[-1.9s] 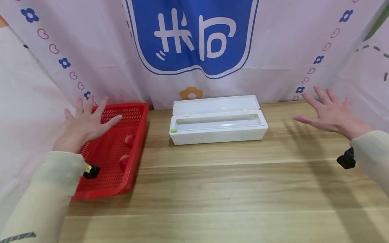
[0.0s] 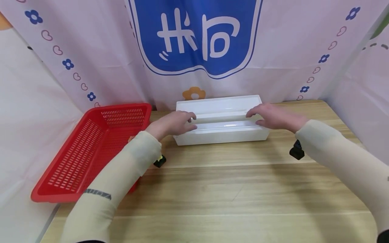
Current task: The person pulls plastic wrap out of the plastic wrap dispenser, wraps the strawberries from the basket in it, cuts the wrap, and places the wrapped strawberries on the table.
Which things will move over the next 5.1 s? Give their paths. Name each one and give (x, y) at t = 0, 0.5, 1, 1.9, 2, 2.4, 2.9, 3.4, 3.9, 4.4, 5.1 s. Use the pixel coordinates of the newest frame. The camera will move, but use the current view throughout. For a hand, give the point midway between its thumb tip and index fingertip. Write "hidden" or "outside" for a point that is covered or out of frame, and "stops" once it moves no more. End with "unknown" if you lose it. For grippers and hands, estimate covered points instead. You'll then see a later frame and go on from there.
clear plastic wrap sheet: (222, 126) (222, 125) (222, 124) (222, 121) (221, 120) (222, 117) (222, 113) (222, 109) (222, 104) (222, 101) (222, 96)
left hand: (191, 124) (191, 126) (189, 127) (185, 118) (185, 117) (184, 109) (183, 102) (181, 95) (181, 86) (179, 77) (176, 65)
right hand: (246, 121) (245, 121) (244, 121) (246, 115) (246, 114) (249, 109) (251, 102) (253, 94) (255, 84) (258, 73) (262, 59)

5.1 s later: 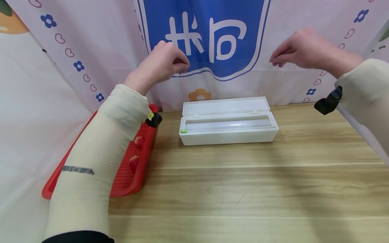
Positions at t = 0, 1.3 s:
clear plastic wrap sheet: (229, 97) (231, 89)
left hand: (183, 67) (181, 47)
right hand: (269, 61) (284, 39)

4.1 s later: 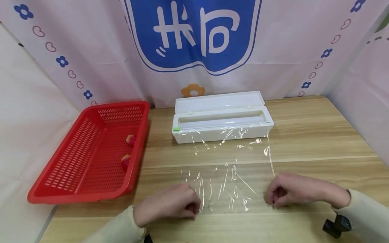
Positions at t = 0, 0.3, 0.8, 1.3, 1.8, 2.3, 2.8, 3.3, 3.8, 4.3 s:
left hand: (189, 216) (188, 216) (184, 217) (182, 212) (154, 174) (127, 142) (120, 139) (126, 151) (129, 156) (127, 160)
right hand: (267, 207) (268, 206) (269, 207) (270, 204) (268, 203) (267, 201) (266, 199) stops

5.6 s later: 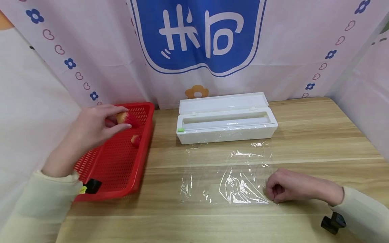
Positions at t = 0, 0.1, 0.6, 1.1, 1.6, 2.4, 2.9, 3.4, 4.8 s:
red strawberry: (128, 119) (135, 120) (164, 132) (198, 152) (218, 161) (230, 173) (231, 176) stops
left hand: (124, 121) (132, 121) (160, 132) (192, 153) (212, 161) (226, 171) (228, 175) stops
right hand: (270, 199) (270, 199) (269, 199) (270, 199) (270, 199) (270, 199) (269, 200) (269, 201) (238, 202)

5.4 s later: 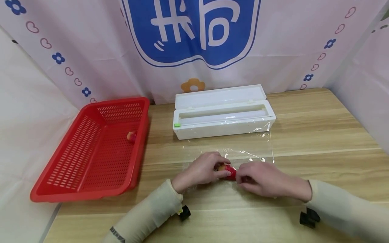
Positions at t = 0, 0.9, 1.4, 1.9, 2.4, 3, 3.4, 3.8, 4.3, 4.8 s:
clear plastic wrap sheet: (230, 160) (229, 159) (230, 160) (230, 160) (230, 160) (227, 158) (227, 158) (223, 159) stops
left hand: (225, 168) (224, 169) (222, 168) (221, 168) (220, 168) (220, 168) (219, 165) (207, 176) (193, 180) (188, 175)
right hand: (235, 186) (231, 168) (237, 161) (253, 164) (255, 157) (226, 175) (222, 174) stops

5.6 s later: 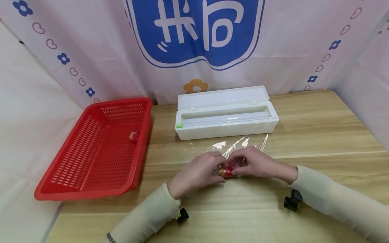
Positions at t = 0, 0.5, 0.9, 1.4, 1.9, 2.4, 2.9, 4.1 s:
clear plastic wrap sheet: (228, 151) (227, 150) (226, 148) (226, 146) (225, 144) (226, 141) (226, 139) (217, 144)
red strawberry: (227, 172) (226, 168) (227, 165) (227, 161) (226, 156) (225, 153) (225, 147) (226, 149)
left hand: (221, 175) (220, 168) (219, 162) (219, 162) (219, 154) (219, 153) (217, 148) (183, 133)
right hand: (223, 169) (225, 165) (224, 161) (225, 156) (224, 155) (225, 151) (222, 149) (222, 148)

